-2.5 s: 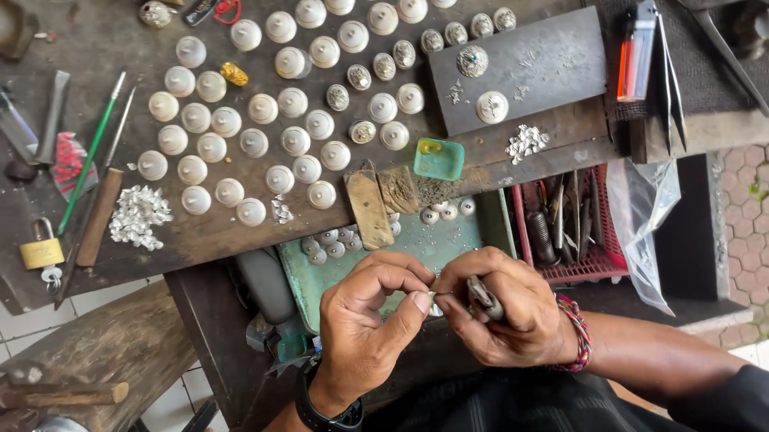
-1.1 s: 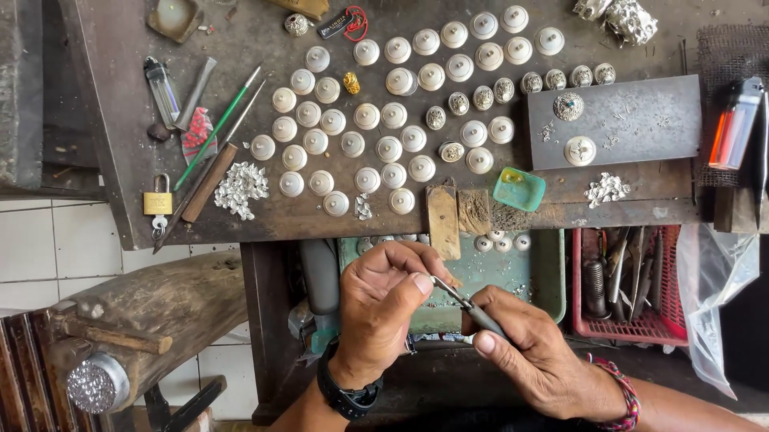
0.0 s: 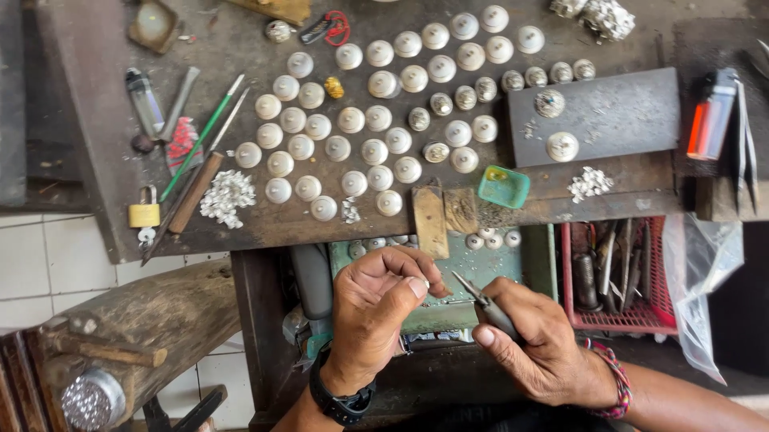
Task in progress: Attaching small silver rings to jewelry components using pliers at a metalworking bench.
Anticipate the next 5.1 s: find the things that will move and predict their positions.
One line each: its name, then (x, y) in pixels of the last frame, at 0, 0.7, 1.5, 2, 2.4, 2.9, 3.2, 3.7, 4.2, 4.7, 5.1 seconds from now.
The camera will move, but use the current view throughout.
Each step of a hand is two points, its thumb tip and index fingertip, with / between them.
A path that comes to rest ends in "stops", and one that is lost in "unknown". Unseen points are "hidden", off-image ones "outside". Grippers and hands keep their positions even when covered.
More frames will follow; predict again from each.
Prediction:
grey-handled pliers: (490, 310) (466, 310) (464, 307) (532, 314) (538, 293) (537, 293) (529, 306) (671, 161) (687, 177) (678, 178) (670, 179)
small silver piece: (427, 284) (417, 279) (417, 277) (457, 304) (479, 309) (482, 304) (487, 304) hidden hidden hidden hidden
left hand: (421, 282)/(422, 288) (410, 280)/(408, 281) (411, 280)/(409, 285) (453, 299)/(455, 310) (470, 307)/(476, 313) (470, 304)/(478, 309) (477, 306)/(490, 301) (499, 300)/(497, 288) (472, 270)/(473, 268) (332, 220)/(330, 208) (341, 225)/(348, 214)
right hand: (483, 331)/(489, 331) (480, 328)/(461, 339) (473, 329)/(479, 337) (488, 324)/(532, 337) (492, 308)/(534, 326) (492, 304)/(532, 321) (524, 308)/(534, 311) (641, 184)/(660, 208) (642, 185)/(657, 225) (615, 195)/(615, 191) (605, 196)/(611, 192)

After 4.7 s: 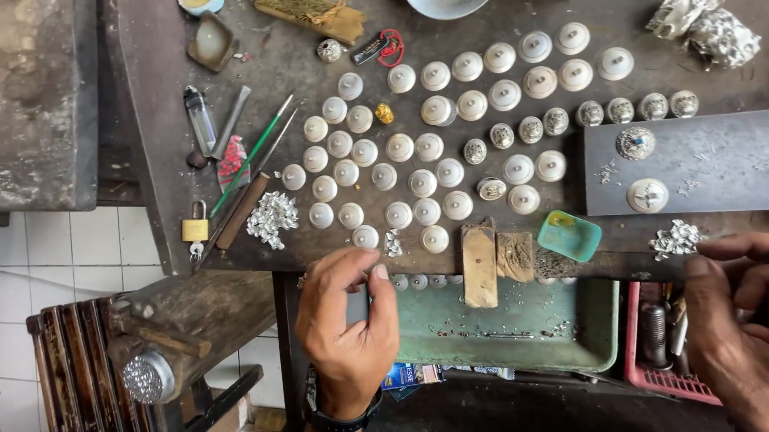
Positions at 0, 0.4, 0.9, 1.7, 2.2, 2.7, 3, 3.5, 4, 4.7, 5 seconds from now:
grey-handled pliers: outside outside outside outside outside (593, 380) (515, 378) (508, 375) (507, 374) (518, 375) (599, 384)
small silver piece: hidden hidden hidden (545, 411) (544, 402) (515, 367) (463, 342) (461, 342) (462, 341) (466, 342) (515, 372)
left hand: (372, 267)/(371, 256) (381, 265)/(389, 256) (394, 279)/(398, 274) (526, 384)/(526, 382) (529, 375)/(530, 378) (506, 365)/(505, 372) (457, 345)/(457, 350) (454, 343)/(451, 348) (455, 343)/(452, 347) (461, 343)/(460, 350) (507, 371)/(509, 376)
right hand: (708, 256)/(709, 251) (695, 255)/(703, 250) (689, 258)/(722, 314) (563, 422)/outside outside (558, 405)/(588, 413) (521, 412)/(502, 401) (511, 407)/(499, 401) (509, 408)/(501, 403) (521, 409)/(514, 404) (538, 378)/(583, 391)

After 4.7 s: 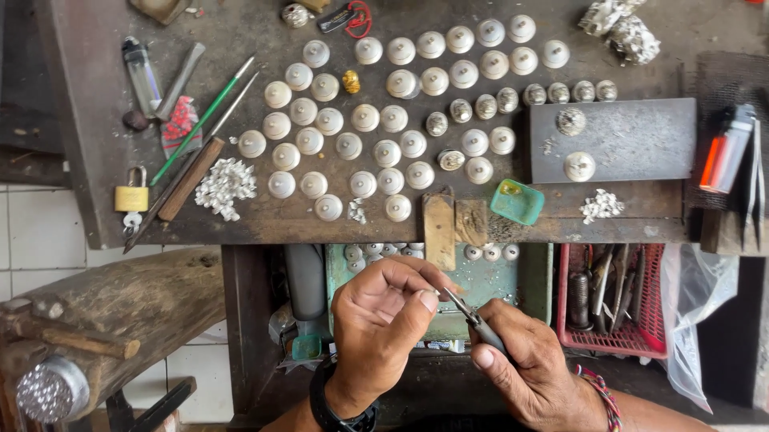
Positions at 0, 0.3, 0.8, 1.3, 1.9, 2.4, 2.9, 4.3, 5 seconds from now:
grey-handled pliers: (479, 325) (549, 324) (544, 352) (483, 323) (473, 324) (475, 327) (541, 348) (486, 329) (468, 329)
small silver piece: (436, 292) (479, 319) (487, 328) (434, 297) (426, 294) (428, 296) (479, 322) (439, 301) (426, 294)
left hand: (431, 293)/(430, 301) (473, 317)/(473, 323) (484, 321)/(488, 325) (427, 296)/(425, 304) (418, 292)/(417, 300) (422, 292)/(418, 301) (471, 320)/(471, 325) (431, 302)/(431, 306) (419, 298)/(417, 299)
right hand: (485, 352)/(475, 354) (497, 326)/(536, 330) (494, 331)/(543, 351) (488, 347)/(472, 351) (477, 348)/(463, 352) (479, 349)/(484, 356) (493, 344)/(546, 361) (492, 355)/(471, 358) (475, 356)/(456, 355)

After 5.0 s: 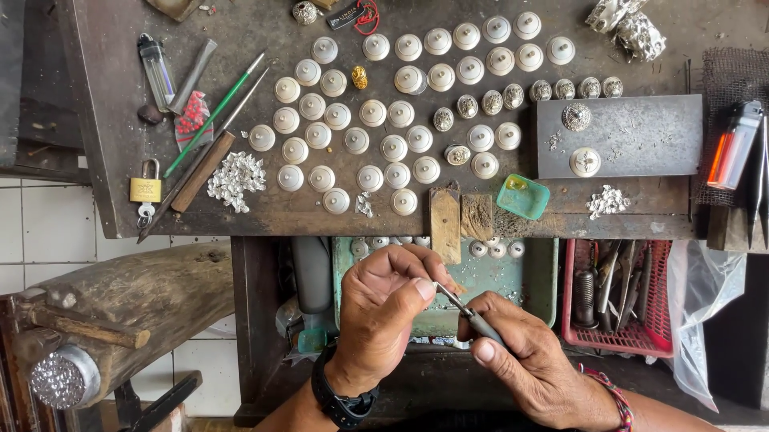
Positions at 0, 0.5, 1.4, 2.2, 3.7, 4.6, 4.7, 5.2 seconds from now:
grey-handled pliers: (476, 320) (476, 321) (550, 345) (561, 303) (477, 319) (485, 321) (518, 327) (561, 325)
small silver piece: (435, 284) (436, 284) (480, 313) (508, 320) (437, 286) (435, 288) (449, 298) (497, 324)
left hand: (428, 288)/(426, 289) (428, 286)/(428, 289) (475, 308)/(473, 315) (505, 309)/(502, 300) (432, 288)/(430, 291) (429, 287)/(433, 292) (445, 294)/(446, 304) (486, 323)/(490, 328)
right hand: (483, 345)/(463, 347) (480, 344)/(472, 352) (502, 336)/(551, 355) (523, 311)/(543, 327) (486, 344)/(467, 348) (487, 344)/(491, 349) (495, 345)/(516, 346) (513, 329)/(549, 311)

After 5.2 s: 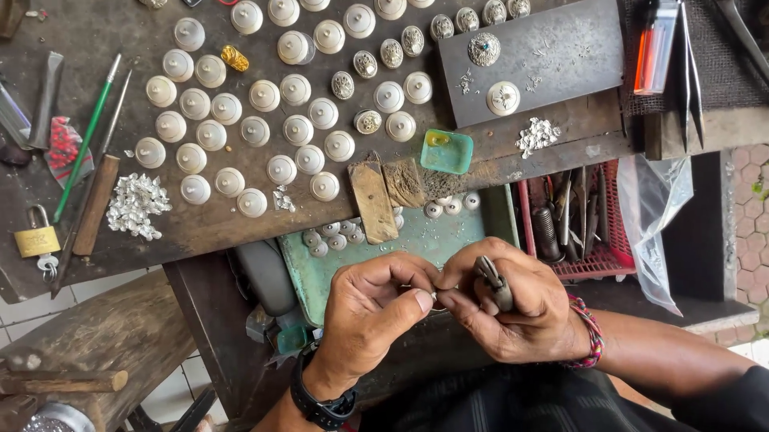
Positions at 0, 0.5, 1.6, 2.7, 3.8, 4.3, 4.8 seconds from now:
grey-handled pliers: (494, 283) (470, 306) (629, 91) hidden (567, 198) (487, 267) (487, 236)
small silver piece: hidden hidden hidden (270, 192) hidden (454, 268) (447, 272)
left hand: (427, 295)/(432, 300) (429, 290)/(443, 294) (433, 275)/(432, 265) (263, 221)/(271, 196) (342, 251)/(350, 250) (426, 272)/(428, 260) (439, 275)/(433, 257)
right hand: (450, 297)/(476, 273) (466, 307)/(478, 300) (584, 118)/(610, 148) (566, 144)/(576, 143) (512, 205)/(544, 234) (457, 276)/(494, 274) (457, 270)/(499, 281)

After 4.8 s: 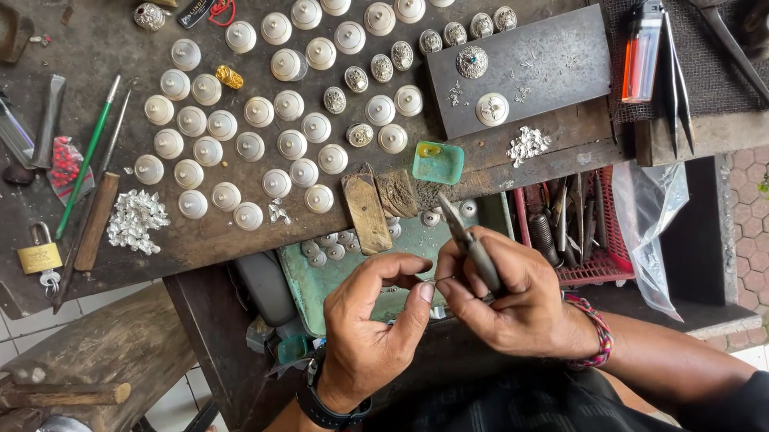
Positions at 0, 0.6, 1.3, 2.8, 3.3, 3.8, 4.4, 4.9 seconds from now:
grey-handled pliers: (472, 247) (436, 274) (400, 302) (417, 299) (474, 265) (474, 305) (409, 301) (403, 304)
small silver piece: (434, 283) (381, 288) (341, 281) (346, 282) (411, 296) (422, 307) (340, 287) (340, 287)
left hand: (426, 286)/(420, 268) (375, 290)/(375, 295) (337, 283)/(337, 294) (341, 283)/(341, 295) (402, 303)/(405, 307) (415, 294)/(422, 298) (332, 286)/(337, 295) (331, 284)/(335, 295)
right hand: (443, 281)/(485, 292) (436, 309)/(434, 309) (404, 331)/(396, 323) (415, 327)/(424, 324) (430, 283)/(456, 277) (428, 300)/(483, 311) (415, 329)/(418, 335) (408, 334)/(410, 335)

